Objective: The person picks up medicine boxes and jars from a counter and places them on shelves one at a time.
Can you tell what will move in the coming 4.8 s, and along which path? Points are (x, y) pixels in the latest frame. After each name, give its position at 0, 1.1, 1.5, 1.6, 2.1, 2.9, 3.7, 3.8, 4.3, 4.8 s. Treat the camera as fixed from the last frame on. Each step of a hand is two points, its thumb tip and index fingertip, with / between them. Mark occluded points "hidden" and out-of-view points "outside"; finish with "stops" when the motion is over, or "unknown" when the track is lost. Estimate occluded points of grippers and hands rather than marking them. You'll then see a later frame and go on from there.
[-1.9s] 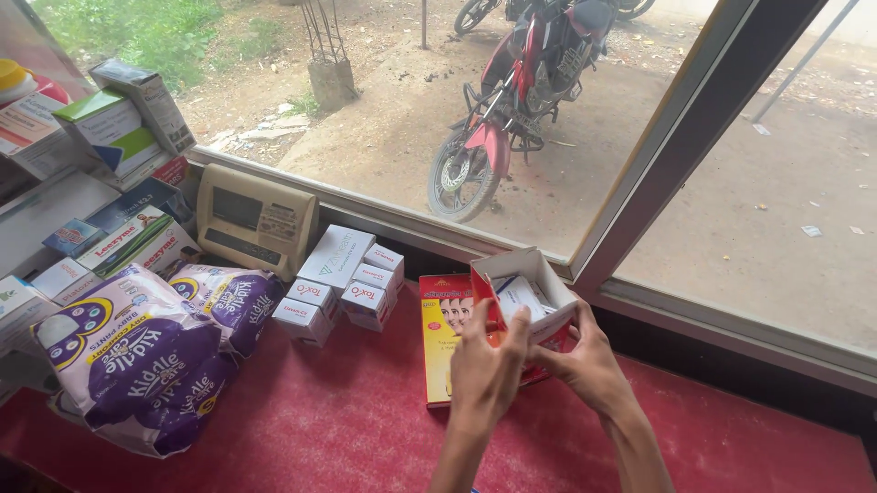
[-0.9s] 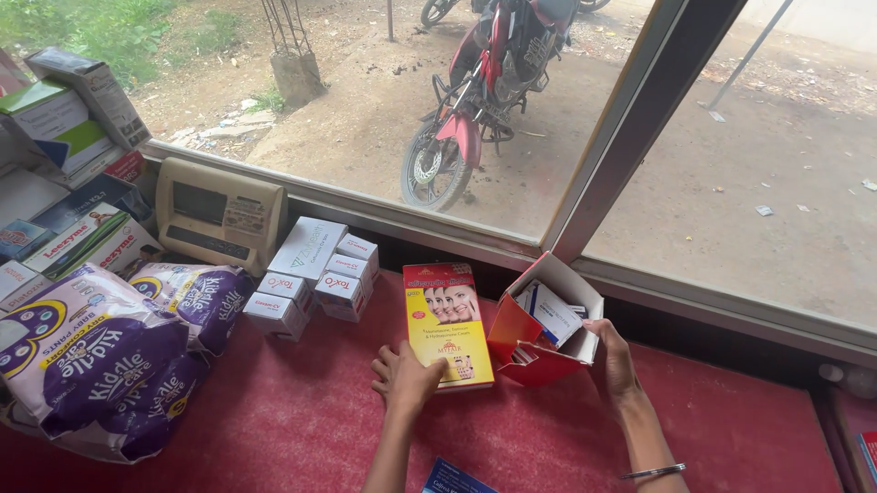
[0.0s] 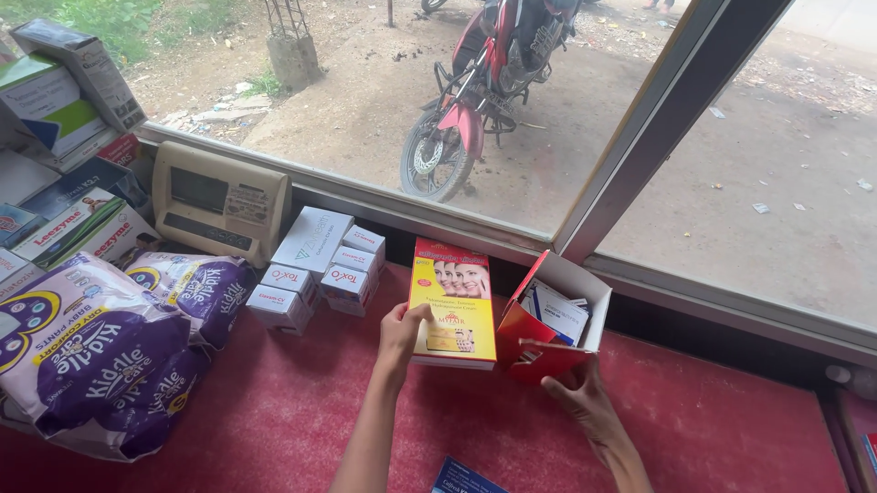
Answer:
red Neurobion Forte carton: (554, 323) (541, 322) (529, 290) (497, 321) hidden hidden hidden hidden hidden hidden
flat yellow and red Myfair cream box: (452, 305) (419, 285) (356, 295) (288, 337) hidden hidden hidden hidden hidden hidden
left hand: (426, 314)/(426, 309) (385, 320)/(390, 293) (296, 362)/(305, 302) (227, 424)/(248, 348) unknown
right hand: (549, 375)/(574, 334) (557, 334)/(549, 325) (575, 310)/(531, 298) (552, 337)/(501, 319) unknown

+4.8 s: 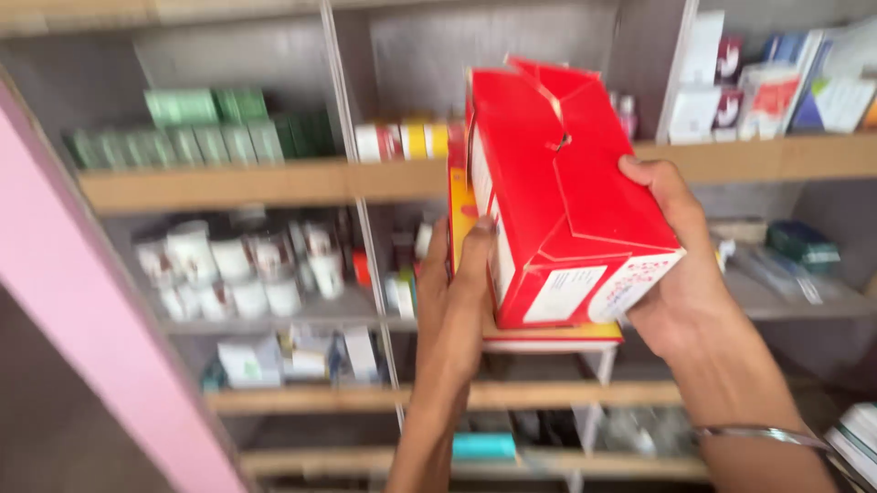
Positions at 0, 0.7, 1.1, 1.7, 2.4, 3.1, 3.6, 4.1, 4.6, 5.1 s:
red Neurobion Forte carton: (565, 192) (357, 46) (355, 54) (353, 44) (327, 22) (295, 36) hidden hidden hidden hidden
flat yellow and red Myfair cream box: (473, 240) (375, 132) (325, 56) (359, 90) (366, 83) (366, 83) hidden hidden hidden hidden
left hand: (480, 224)/(478, 208) (301, 27)/(342, 51) (308, 39)/(337, 54) (301, 13)/(308, 13) (349, 41)/outside (316, 12)/(344, 28) (397, 52)/(418, 75) (555, 47)/(604, 70) unknown
right hand: (636, 161)/(581, 166) outside/(370, 19) outside/(369, 25) (391, 11)/(374, 35) (374, 35)/(382, 49) (403, 21)/(412, 38) unknown

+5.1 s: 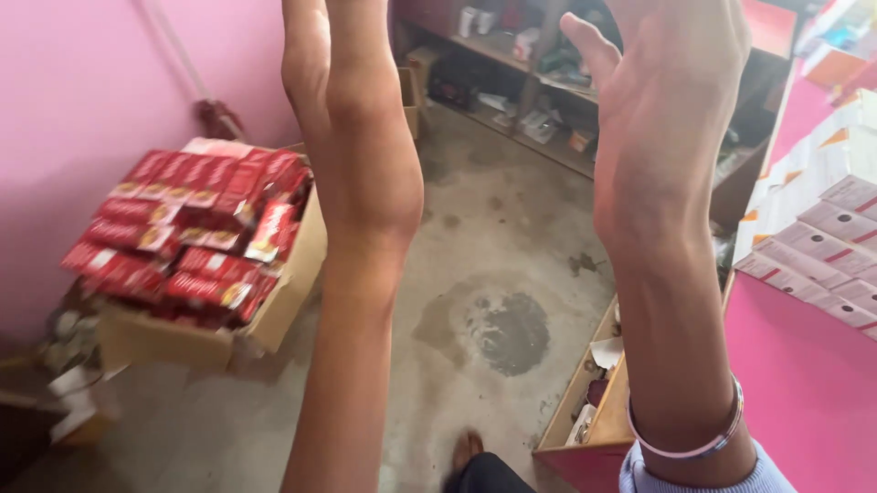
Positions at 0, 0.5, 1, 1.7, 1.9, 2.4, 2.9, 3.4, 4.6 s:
left hand: outside outside outside outside outside outside outside outside/(587, 5) outside

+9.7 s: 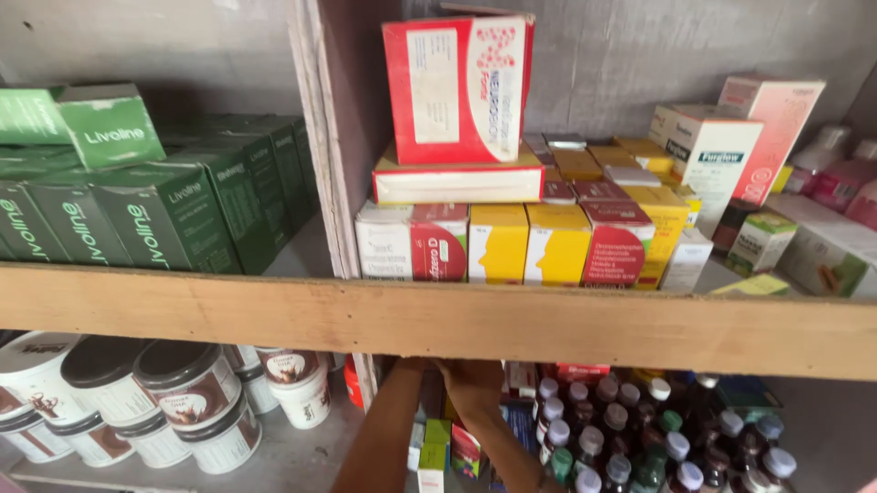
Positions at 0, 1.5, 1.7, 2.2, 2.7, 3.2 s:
bunch of three white Tax-O medicine boxes: hidden hidden hidden hidden (432, 286) (428, 243)
left hand: (446, 300)/(410, 290) (457, 326)/(432, 296) (451, 341)/(433, 307) (453, 346)/(447, 308) (437, 347)/(449, 290) (446, 279)/(440, 249)
right hand: (435, 357)/(450, 344) (444, 342)/(448, 330) (452, 338)/(457, 323) (460, 351)/(477, 319) (460, 319)/(470, 291) (481, 296)/(491, 274)

